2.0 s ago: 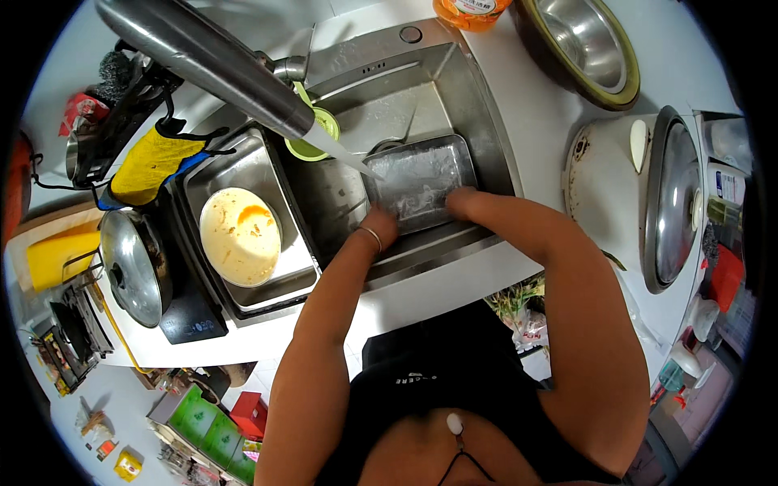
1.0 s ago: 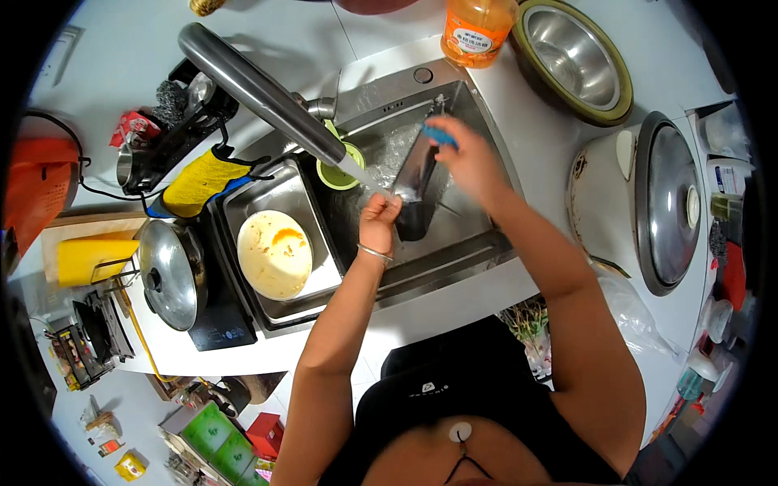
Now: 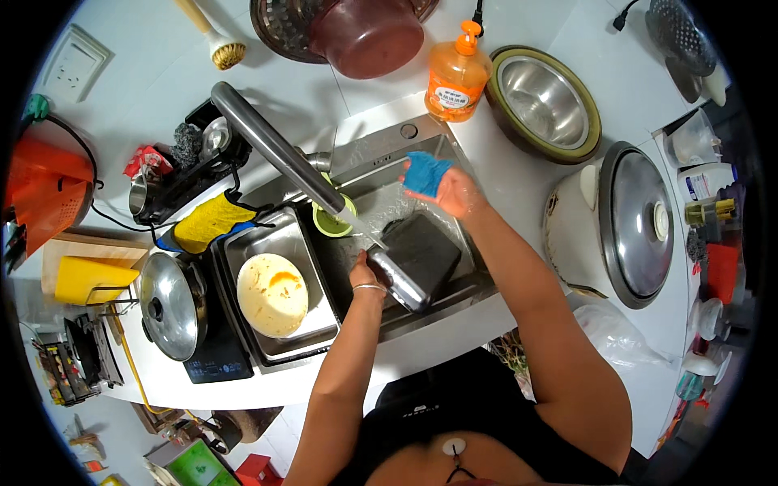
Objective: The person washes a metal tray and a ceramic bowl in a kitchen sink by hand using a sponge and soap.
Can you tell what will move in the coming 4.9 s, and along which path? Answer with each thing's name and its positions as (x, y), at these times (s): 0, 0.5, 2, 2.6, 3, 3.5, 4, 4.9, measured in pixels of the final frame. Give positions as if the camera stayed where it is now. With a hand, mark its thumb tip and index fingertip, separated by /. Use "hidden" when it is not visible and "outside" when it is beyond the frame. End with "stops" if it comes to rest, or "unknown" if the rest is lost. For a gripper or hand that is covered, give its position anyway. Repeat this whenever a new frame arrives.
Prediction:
rectangular metal tray: (415, 261) (409, 261) (407, 271) (417, 258) (424, 259) (404, 267) (402, 215) (377, 257)
blue sponge: (425, 174) (468, 85) (399, 240) (390, 253) (396, 246) (403, 248) (410, 250) (409, 204)
left hand: (363, 249)/(374, 247) (360, 249)/(371, 248) (362, 249)/(375, 244) (370, 233)/(383, 228) (372, 234)/(383, 236) (349, 248)/(358, 248) (350, 223)/(365, 216) (329, 269)/(339, 279)
right hand: (439, 162)/(418, 159) (481, 58)/(465, 62) (410, 240)/(404, 226) (402, 280)/(389, 259) (398, 267)/(395, 247) (404, 216)/(408, 216) (404, 272)/(418, 244) (407, 187)/(405, 197)

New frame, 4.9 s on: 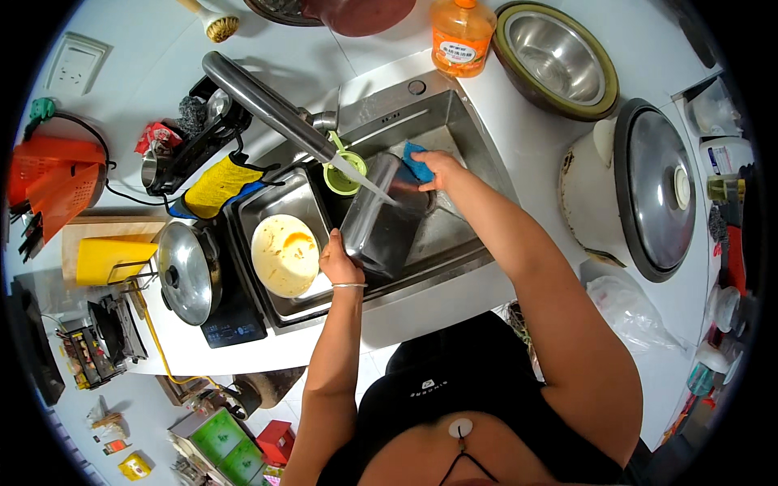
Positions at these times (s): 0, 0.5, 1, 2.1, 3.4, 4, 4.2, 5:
rectangular metal tray: (384, 216) (418, 185) (400, 225) (399, 240) (350, 233) (243, 272) (269, 266) (478, 210)
blue sponge: (417, 163) (474, 191) (477, 214) (484, 222) (484, 231) (483, 230) (481, 231) (524, 157)
left hand: (335, 230)/(345, 239) (387, 173)/(391, 193) (410, 276)/(391, 280) (355, 271)/(361, 262) (323, 279)/(298, 239) (244, 325)/(221, 301) (277, 321)/(263, 305) (443, 250)/(440, 230)
right hand: (413, 145)/(413, 156) (463, 164)/(462, 169) (457, 188)/(456, 195) (477, 196)/(473, 200) (475, 207)/(473, 211) (471, 208)/(473, 210) (468, 210)/(469, 213) (524, 121)/(514, 123)

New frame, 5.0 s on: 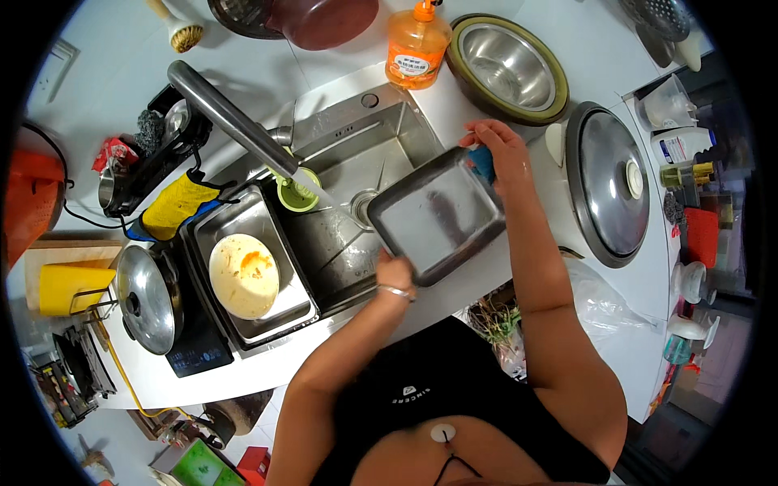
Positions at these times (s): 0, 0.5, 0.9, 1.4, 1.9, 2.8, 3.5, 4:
rectangular metal tray: (438, 216) (463, 154) (468, 161) stops
blue sponge: (481, 163) (450, 191) (413, 220) (388, 242) (449, 237) (435, 256) (336, 161) (343, 149)
white ceramic bowl with floral pattern: (244, 276) (244, 276) (244, 276) (237, 265) (353, 253) (340, 207) (353, 236) (349, 213)
left hand: (404, 258)/(399, 239) (460, 223)/(456, 214) (308, 301)/(313, 294) (250, 306)/(251, 295) (339, 289)/(350, 278) (319, 246)/(301, 218) (331, 273)/(335, 259) (340, 255)/(333, 239)
right hand: (481, 128)/(471, 131) (449, 157)/(438, 163) (403, 183)/(391, 199) (372, 220)/(368, 225) (443, 203)/(432, 202) (421, 229)/(415, 231) (318, 144)/(324, 140) (319, 128)/(316, 119)

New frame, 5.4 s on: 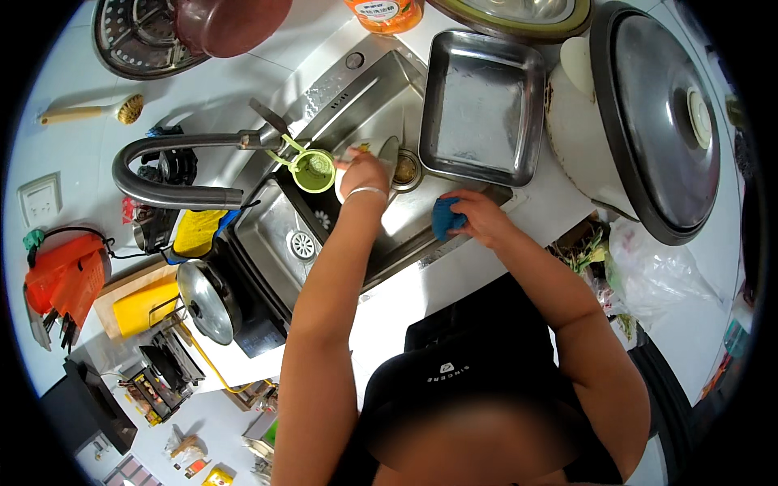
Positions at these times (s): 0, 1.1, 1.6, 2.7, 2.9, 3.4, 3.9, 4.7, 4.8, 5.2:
blue sponge: (446, 217) (375, 235) (351, 234) (362, 177) (387, 230) (386, 228) (401, 223) (336, 213) (342, 190) (338, 168)
white ceramic bowl with floral pattern: (368, 174) (358, 201) (341, 195) (362, 219) (342, 206) (357, 208) (364, 220) (350, 195) (356, 211) (353, 190)
left hand: (364, 175)/(349, 160) (329, 225)/(327, 203) (335, 224)/(343, 211) (335, 246)/(335, 217) (331, 240)/(324, 214) (342, 239)/(341, 211) (331, 237)/(336, 225) (327, 213)/(355, 203) (332, 218)/(361, 208) (368, 240)/(369, 241)
right hand: (448, 205)/(440, 199) (402, 236)/(390, 228) (369, 236)/(369, 235) (392, 179)/(367, 177) (415, 236)/(390, 221) (414, 239)/(392, 226) (420, 222)/(415, 217) (355, 231)/(341, 207) (350, 207)/(347, 176) (378, 181)/(360, 191)

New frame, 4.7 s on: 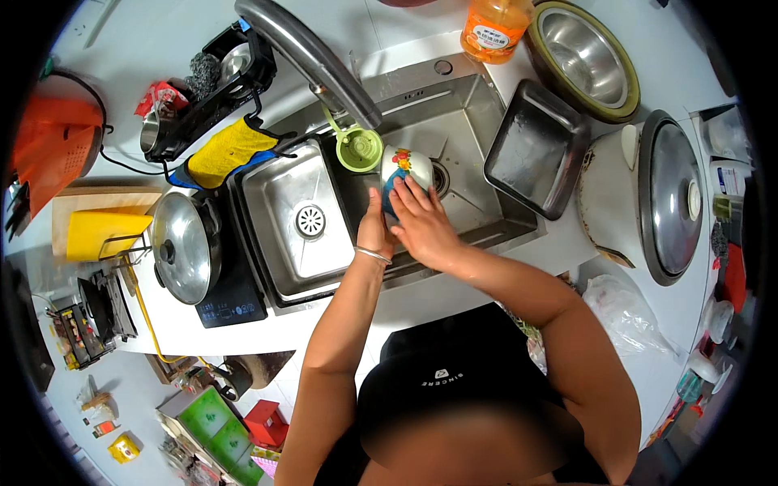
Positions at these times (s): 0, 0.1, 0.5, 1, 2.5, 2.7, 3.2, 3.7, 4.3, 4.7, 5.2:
blue sponge: (393, 191) (400, 172) (412, 151) (430, 120) (418, 188) (418, 185) (412, 173) (416, 191) (351, 186) (187, 105) (187, 104)
white ceramic bowl with floral pattern: (407, 180) (409, 197) (420, 175) (415, 199) stops
left hand: (376, 189)/(397, 192) (382, 195)/(402, 199) (422, 225)/(419, 228) (425, 238)/(412, 240) (412, 195)/(409, 191) (418, 208)/(413, 191) (400, 235)/(396, 223) (398, 242)/(396, 233) (386, 251)/(386, 244) (386, 250)/(385, 244) (405, 156)/(420, 161)
right hand: (405, 214)/(400, 187) (403, 191)/(410, 162) (431, 179)/(410, 182) (425, 121)/(425, 105) (421, 162)/(412, 170) (414, 166)/(406, 172) (412, 157)/(408, 154) (422, 155)/(413, 175) (333, 158)/(334, 168) (193, 99)/(209, 81) (416, 165)/(406, 163)

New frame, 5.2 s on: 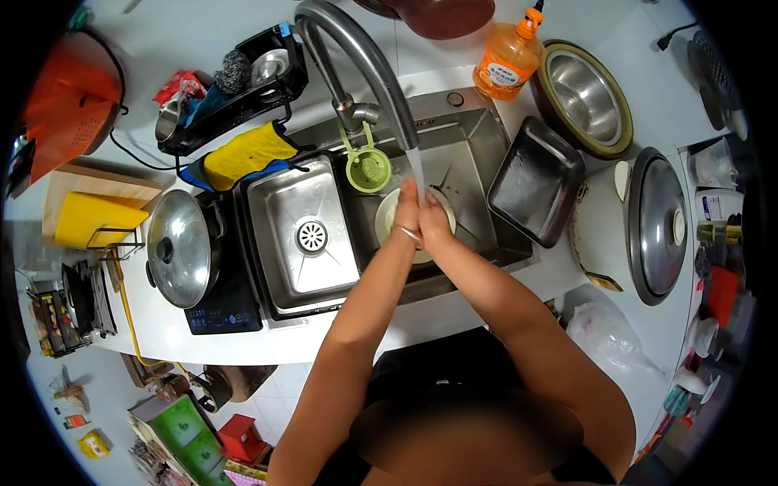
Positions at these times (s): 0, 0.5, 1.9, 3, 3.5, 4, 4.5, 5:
rectangular metal tray: (536, 181) (536, 181) (536, 181) (536, 181) (536, 181) (540, 182) (516, 185) (443, 237)
white ceramic bowl with floral pattern: (415, 222) (426, 221) (387, 209) (412, 197) (423, 228) (419, 196) (338, 206) (295, 240)
left hand: (411, 181)/(423, 186) (395, 225)/(383, 220) (361, 228)/(350, 203) (408, 204)/(381, 192) (401, 257)/(407, 256) (385, 230)/(373, 203) (304, 249)/(289, 219) (286, 271)/(282, 264)
right hand: (421, 189)/(410, 187) (442, 217)/(449, 214) (411, 224)/(411, 212) (419, 233)/(410, 234) (461, 238)/(467, 229) (520, 224)/(502, 230) (509, 239)/(503, 236) (472, 263)/(465, 267)

